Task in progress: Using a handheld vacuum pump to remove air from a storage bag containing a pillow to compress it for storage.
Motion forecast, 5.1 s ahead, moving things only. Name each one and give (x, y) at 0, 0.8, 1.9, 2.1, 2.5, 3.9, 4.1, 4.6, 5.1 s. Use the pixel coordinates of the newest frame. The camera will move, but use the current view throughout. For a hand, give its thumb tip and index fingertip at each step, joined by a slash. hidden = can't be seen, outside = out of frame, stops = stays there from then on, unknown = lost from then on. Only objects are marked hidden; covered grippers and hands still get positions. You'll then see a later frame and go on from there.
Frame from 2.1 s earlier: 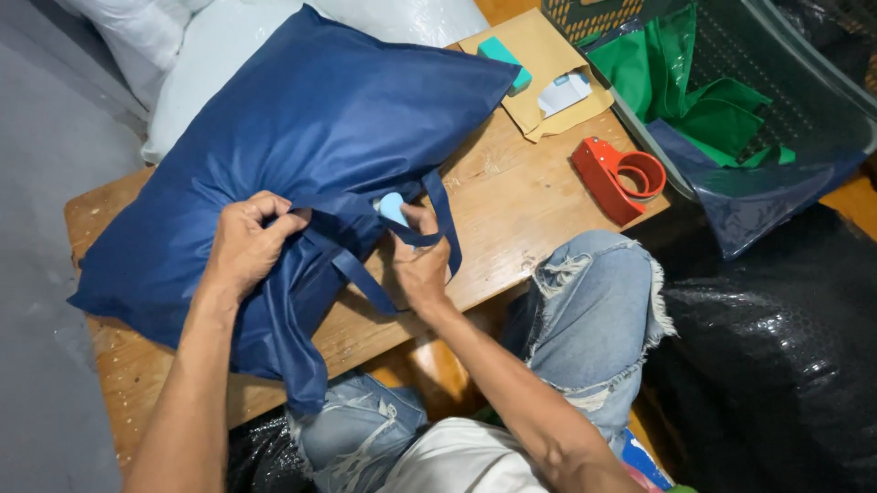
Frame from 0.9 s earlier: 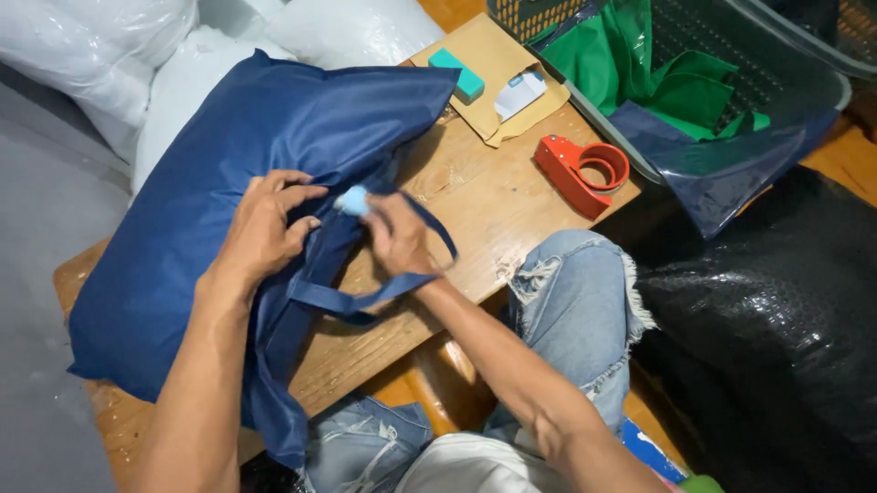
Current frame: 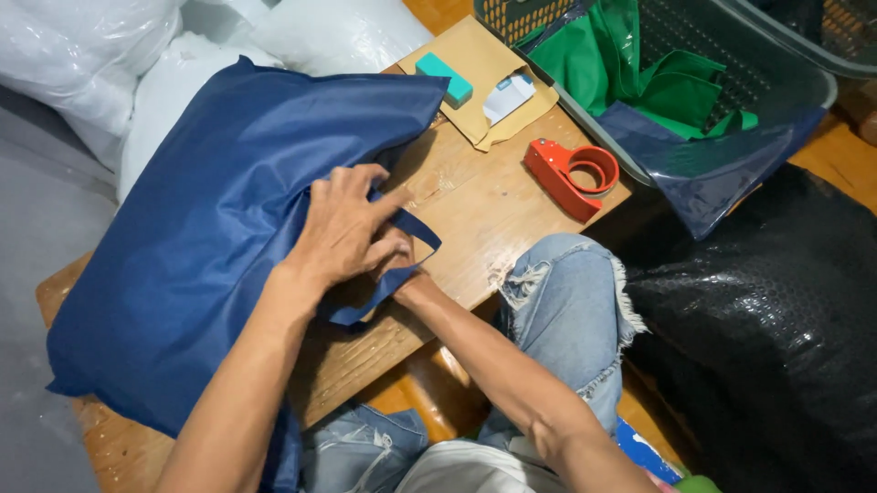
navy blue storage bag with pillow: (219, 244) (216, 231) (207, 237) (202, 233) (207, 240) (221, 258) (227, 257) (216, 258) (212, 254)
small light blue brush: hidden (325, 198) (373, 170) (363, 151) (388, 83) (399, 299) (414, 284) (374, 218) (330, 222)
left hand: (402, 243)/(404, 190) (260, 134)/(254, 141) (253, 154)/(244, 147) (256, 149)/(254, 164) (234, 149)/(237, 165) (349, 227)/(352, 220) (342, 224)/(341, 224) (311, 182)/(298, 148) (309, 186)/(299, 144)
right hand: (352, 218)/(357, 213) (331, 211)/(332, 196) (368, 182)/(371, 159) (365, 160)/(366, 144) (375, 88)/(418, 76) (391, 309)/(387, 309) (402, 303)/(403, 278) (382, 232)/(378, 202) (343, 223)/(342, 216)

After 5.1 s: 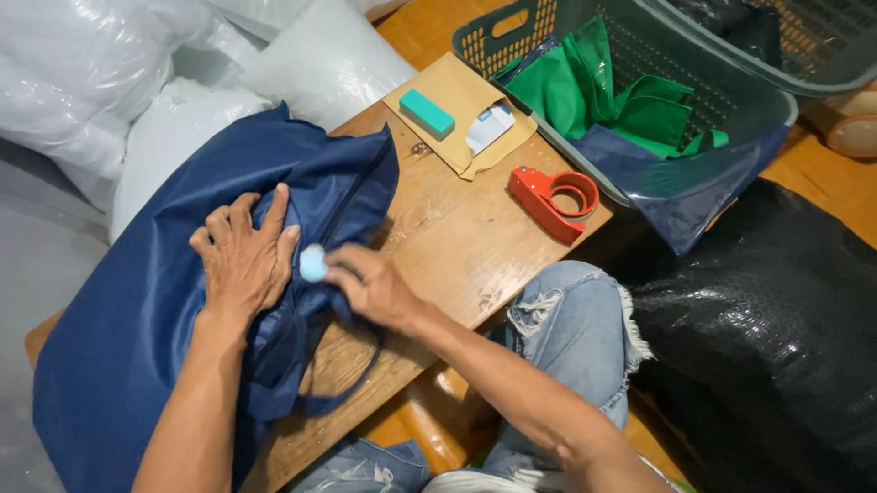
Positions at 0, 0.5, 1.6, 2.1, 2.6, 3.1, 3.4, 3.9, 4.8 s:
navy blue storage bag with pillow: (199, 304) (202, 297) (210, 275) (210, 266) (218, 270) (218, 267) (219, 269) (219, 275) (220, 282)
small light blue brush: (317, 264) (334, 225) (355, 191) (366, 174) (386, 136) (368, 173) (375, 153) (354, 209) (337, 245)
left hand: (294, 230)/(282, 190) (300, 236)/(290, 191) (352, 156)/(357, 151) (347, 158)/(361, 142) (353, 164)/(366, 151) (353, 155)/(363, 148) (352, 155)/(361, 152) (339, 151)/(346, 160) (340, 149)/(342, 166)
right hand: (329, 264)/(328, 257) (349, 232)/(348, 226) (371, 192)/(370, 187) (377, 175)/(376, 166) (389, 153)/(392, 142) (377, 175)/(377, 169) (380, 165)/(381, 157) (364, 213)/(364, 209) (350, 253)/(349, 249)

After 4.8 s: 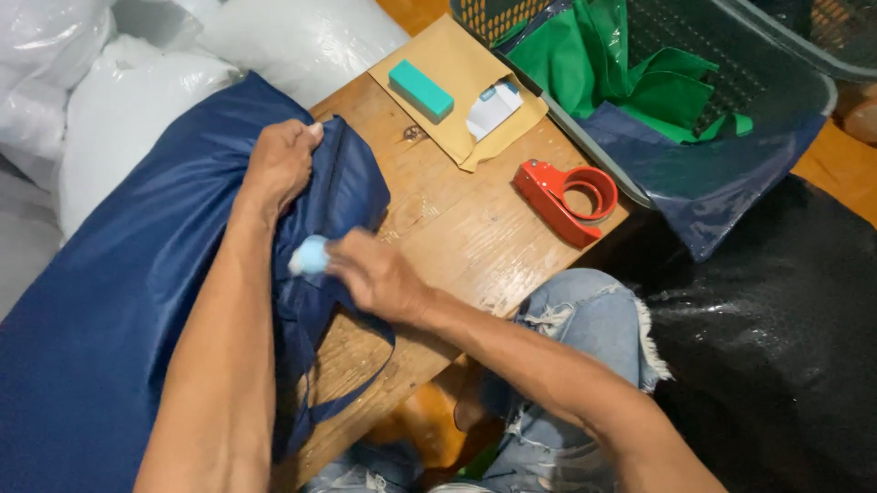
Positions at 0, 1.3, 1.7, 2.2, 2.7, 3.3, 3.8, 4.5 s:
navy blue storage bag with pillow: (171, 294) (196, 292) (200, 285) (156, 300) (157, 300) (158, 308) (166, 313) (181, 294)
small light blue brush: (312, 256) (414, 207) (421, 245) (451, 246) outside (188, 445) (233, 466) (233, 435)
left hand: (314, 127)/(317, 147) (165, 471)/(121, 455) (126, 418)/(76, 404) (209, 455)/(178, 464) (263, 449)/(253, 433) (271, 450)/(239, 419) (275, 458)/(236, 421) (287, 435)/(247, 405)
right hand: (329, 266)/(328, 260) (416, 234)/(400, 218) (404, 264)/(397, 244) (405, 262)/(441, 229) (258, 490)/(225, 484) (209, 451)/(186, 449) (248, 463)/(226, 458) (249, 441)/(227, 429)

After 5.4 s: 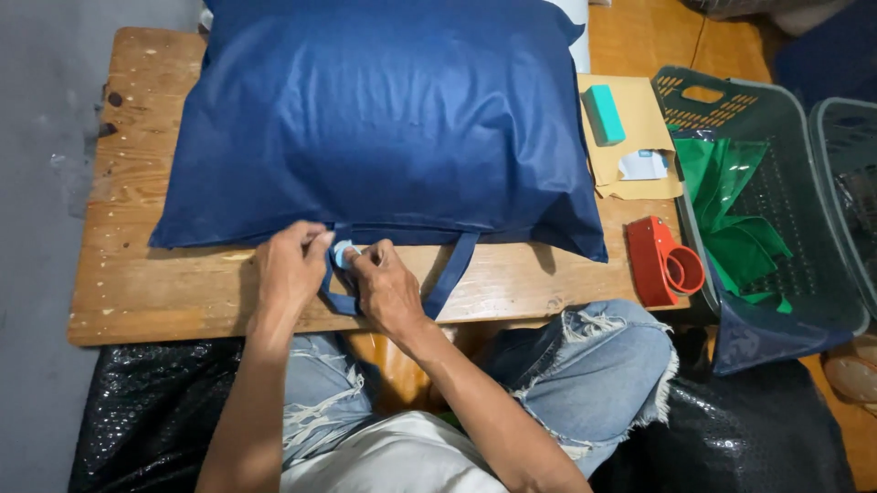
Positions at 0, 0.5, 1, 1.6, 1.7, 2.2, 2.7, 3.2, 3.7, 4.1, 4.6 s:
small light blue brush: (345, 255) (352, 217) (360, 244) (369, 274) (380, 277) (396, 273) (425, 271) (391, 239) (396, 289) (403, 297) (417, 295)
left hand: (327, 240)/(325, 233) (344, 251)/(338, 240) (337, 233)/(355, 221) (358, 254)/(364, 237) (360, 252)/(364, 236) (360, 248)/(363, 235) (359, 246)/(359, 227) (357, 249)/(352, 242) (357, 246)/(351, 238) (386, 287)/(392, 277) (390, 294)/(378, 292)
right hand: (352, 267)/(345, 253) (358, 234)/(354, 211) (354, 245)/(349, 241) (369, 290)/(368, 264) (371, 299)/(379, 264) (380, 306)/(403, 255) (425, 289)/(429, 256) (392, 251)/(396, 227) (403, 301)/(402, 292) (407, 305)/(404, 298) (429, 317)/(424, 289)

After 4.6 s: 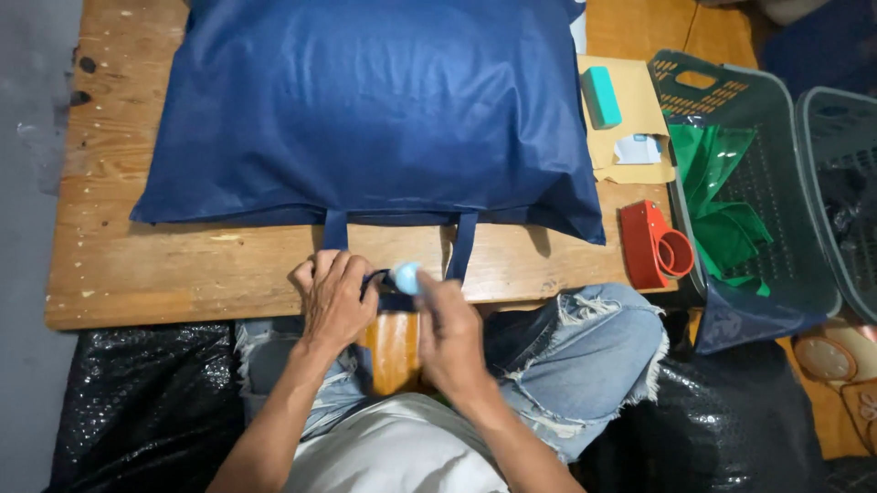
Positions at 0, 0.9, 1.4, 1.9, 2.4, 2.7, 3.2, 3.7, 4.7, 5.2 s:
small light blue brush: (408, 279) (403, 273) (415, 263) (396, 280) (400, 276) (412, 266) (432, 247) (461, 219) (416, 278) (416, 261)
left hand: (380, 279)/(368, 277) (379, 292)/(370, 290) (381, 297)/(365, 298) (386, 296)/(377, 294) (385, 297)/(376, 285) (390, 297)/(383, 278) (390, 297)/(389, 292) (391, 300)/(405, 289) (391, 300)/(401, 293) (403, 311)/(400, 301)
right hand: (421, 301)/(416, 273) (416, 294)/(405, 272) (425, 280)/(413, 264) (411, 294)/(398, 276) (414, 287)/(400, 269) (423, 282)/(409, 263) (441, 263)/(428, 245) (467, 245)/(455, 218) (427, 285)/(415, 272) (440, 273)/(429, 250)

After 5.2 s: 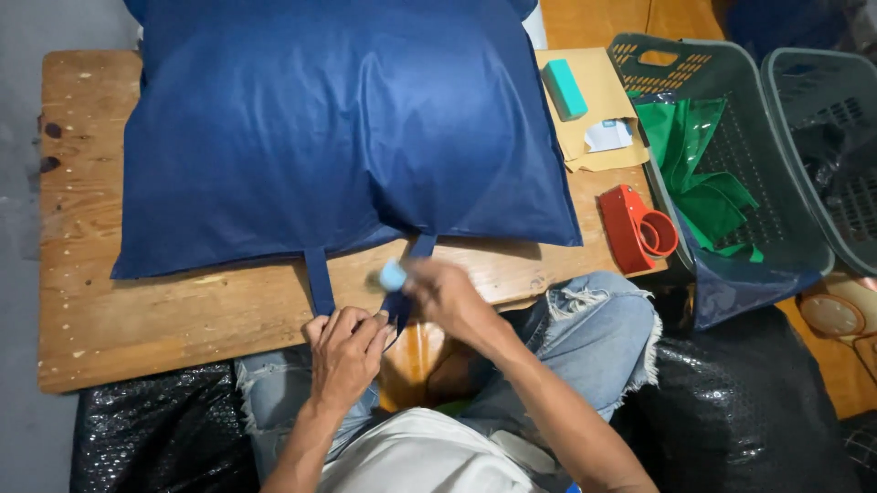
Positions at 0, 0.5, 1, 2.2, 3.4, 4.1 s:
navy blue storage bag with pillow: (340, 130) (341, 120) (337, 123) (337, 124) (344, 120) (369, 118)
small light blue brush: (395, 277) (426, 292) (423, 172) (402, 153) (378, 129) (431, 175)
left hand: (391, 327)/(387, 318) (368, 307)/(374, 299) (345, 94)/(345, 98) (340, 94)/(344, 102) (340, 95)/(345, 102) (390, 176)/(398, 169)
right hand: (421, 285)/(407, 264) (444, 306)/(427, 286) (436, 192)/(427, 165) (420, 178)/(404, 154) (387, 150)/(380, 128) (431, 203)/(438, 168)

